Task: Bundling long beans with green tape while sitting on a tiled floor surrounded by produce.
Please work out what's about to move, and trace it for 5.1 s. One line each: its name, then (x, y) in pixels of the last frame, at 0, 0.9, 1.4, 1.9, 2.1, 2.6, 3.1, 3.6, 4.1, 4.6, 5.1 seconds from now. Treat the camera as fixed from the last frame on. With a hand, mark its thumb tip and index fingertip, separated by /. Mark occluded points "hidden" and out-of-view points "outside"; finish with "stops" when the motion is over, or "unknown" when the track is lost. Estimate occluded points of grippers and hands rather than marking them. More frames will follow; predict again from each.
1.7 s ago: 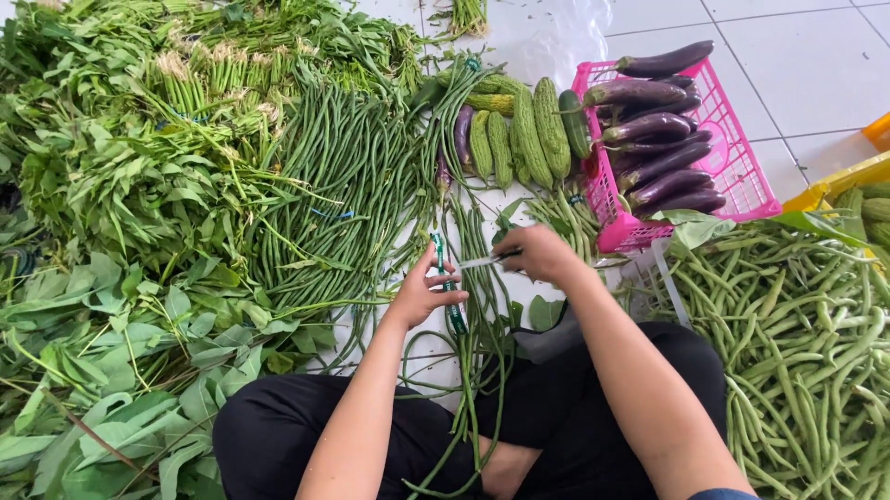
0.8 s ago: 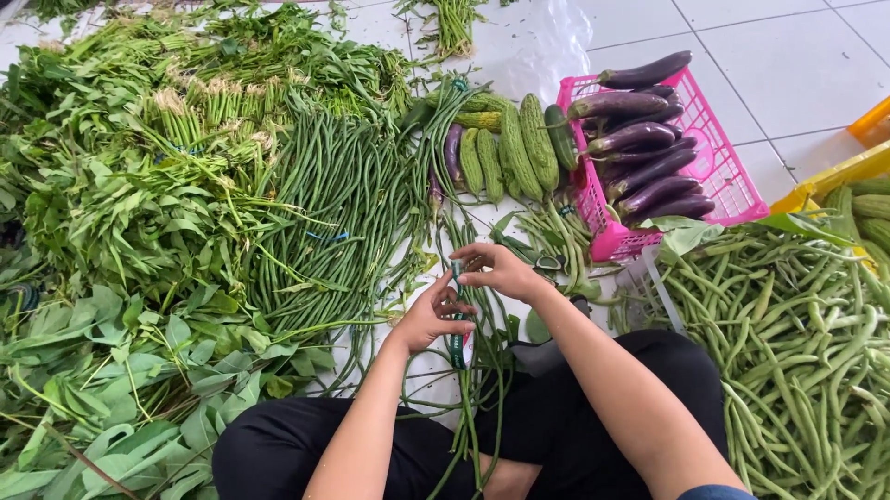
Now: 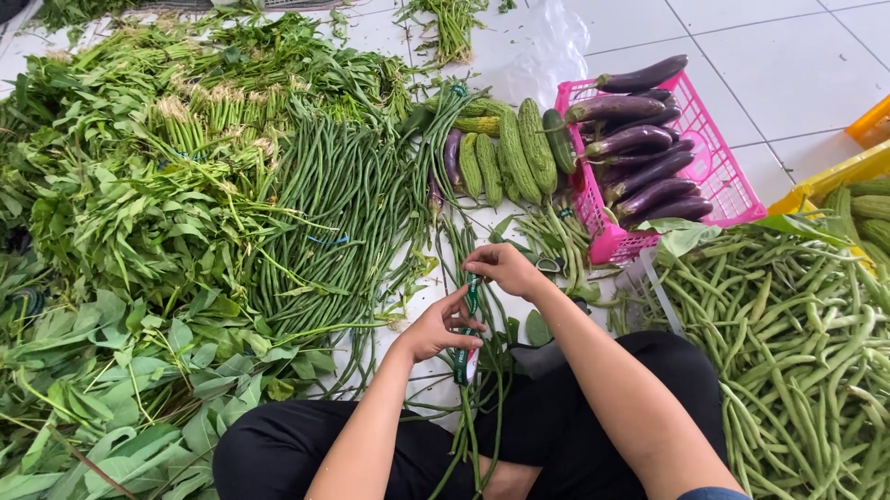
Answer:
roll of green tape: (464, 361) (450, 358) (407, 356) (411, 363) (399, 366) stops
strip of green tape: (473, 289) (496, 253) (498, 253) (500, 253) (504, 247) (479, 239) (456, 232) (444, 218) (490, 259) (508, 209) (481, 242)
left hand: (476, 348)/(467, 285) (469, 347)/(470, 287) (422, 336)/(419, 304) (429, 330)/(418, 318) (428, 319)/(422, 311) (397, 286)/(413, 283) (393, 290)/(407, 286) (356, 275)/(395, 260) (375, 275)/(396, 260) (418, 291)/(443, 259) (401, 289)/(411, 257)
right hand: (467, 269)/(465, 266) (492, 246)/(496, 235) (500, 247)/(504, 225) (510, 242)/(515, 239) (520, 235)/(519, 239) (448, 289)/(473, 246) (452, 278)/(472, 230) (455, 263)/(477, 201) (486, 267)/(496, 243) (503, 250)/(524, 212) (486, 279)/(491, 242)

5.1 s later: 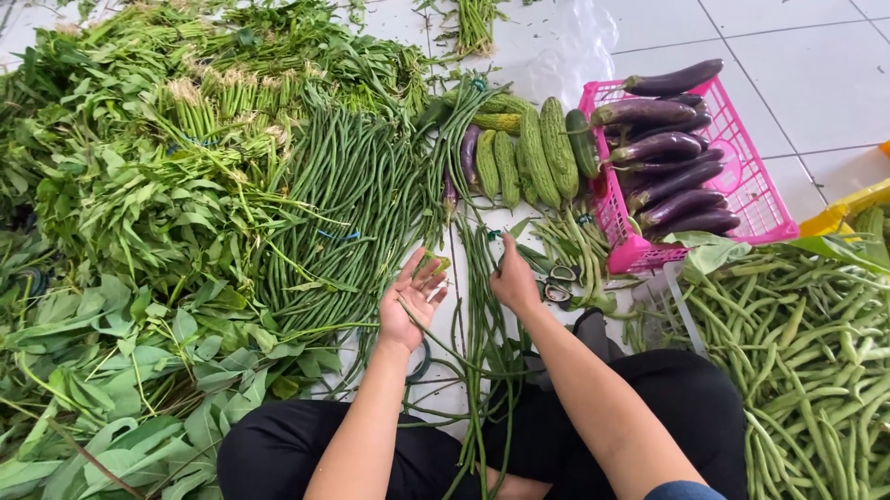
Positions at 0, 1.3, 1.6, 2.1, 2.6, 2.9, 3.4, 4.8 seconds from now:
strip of green tape: (495, 236) (468, 250) (455, 269) (457, 285) (458, 299) (455, 299) (455, 298) (488, 260)
sprig of green leaves: (528, 257) hidden hidden hidden (454, 284) hidden hidden (382, 236)
left hand: (412, 282)/(422, 249) (406, 274)/(421, 270) (422, 272)/(430, 270) (469, 294)/(456, 287) (466, 319)/(465, 303) (464, 323)/(461, 307) (461, 323)/(461, 302) (386, 288)/(388, 279)
right hand: (498, 275)/(505, 237) (474, 311)/(479, 230) (468, 290)/(459, 253) (465, 294)/(456, 276) (469, 297)/(466, 268) (460, 305)/(454, 288) (460, 295)/(460, 289) (504, 258)/(499, 259)

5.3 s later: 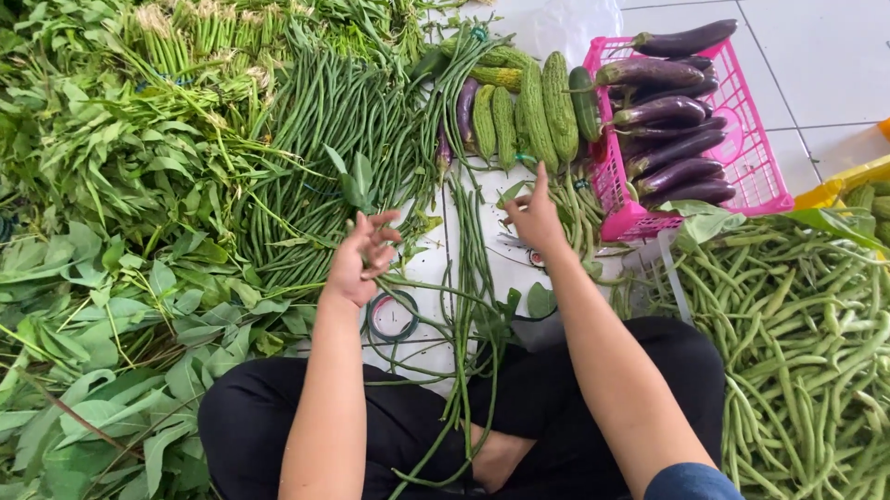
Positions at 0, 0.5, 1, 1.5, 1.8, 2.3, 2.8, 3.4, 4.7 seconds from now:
strip of green tape: (526, 160) (520, 170) (515, 179) (647, 96) (737, 96) (620, 112) (550, 121) (543, 132) (565, 141)
bunch of long beans: (467, 308) (475, 303) (476, 299) (482, 297) (485, 292) (480, 287) (474, 305) (478, 303) (472, 273)
left hand: (360, 215)/(390, 213) (433, 238)/(440, 227) (427, 225)/(441, 215) (411, 206)/(438, 197) (410, 197)/(431, 180) (390, 201)/(410, 215) (409, 206)/(423, 217) (429, 238)/(441, 205) (348, 187)/(376, 184)
right hand: (512, 206)/(541, 166) (492, 224)/(509, 182) (497, 231)/(521, 178) (590, 136)/(682, 86) (649, 115)/(766, 81) (458, 215)/(467, 162) (516, 181)/(556, 142) (512, 198)/(540, 147) (555, 218)/(564, 135)

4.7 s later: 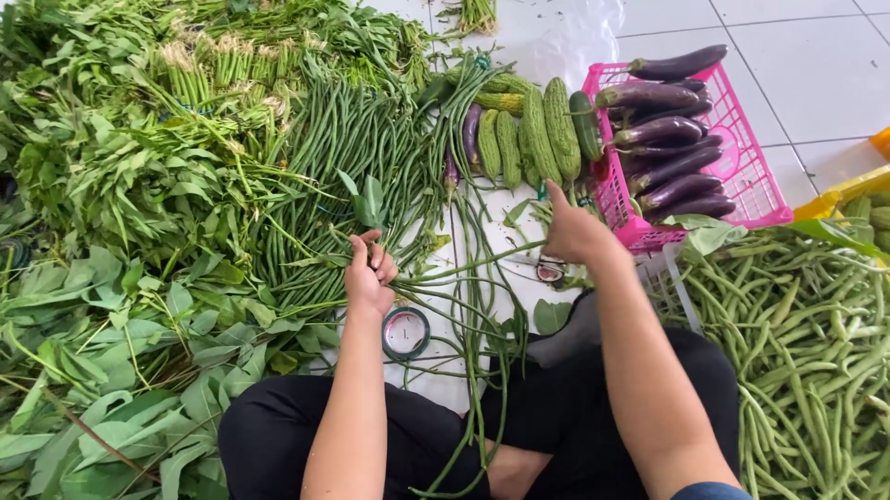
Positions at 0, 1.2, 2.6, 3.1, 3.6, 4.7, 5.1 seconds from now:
strip of green tape: (542, 189) hidden hidden (516, 226) (513, 217) (502, 204) (582, 122)
bunch of long beans: (466, 312) (475, 342) (466, 310) (466, 313) (466, 322) (469, 328) (473, 338)
left hand: (349, 237)/(374, 234) (424, 277)/(435, 248) (372, 249)/(390, 249) (355, 247)/(374, 249) (373, 248)/(391, 257) (414, 273)/(419, 244) (425, 277)/(437, 253)
right hand: (540, 258)/(542, 184) (511, 226)/(531, 184) (495, 260)/(501, 186) (518, 278)/(528, 219) (506, 268)/(518, 220) (489, 230)/(508, 194) (550, 153)/(594, 119)

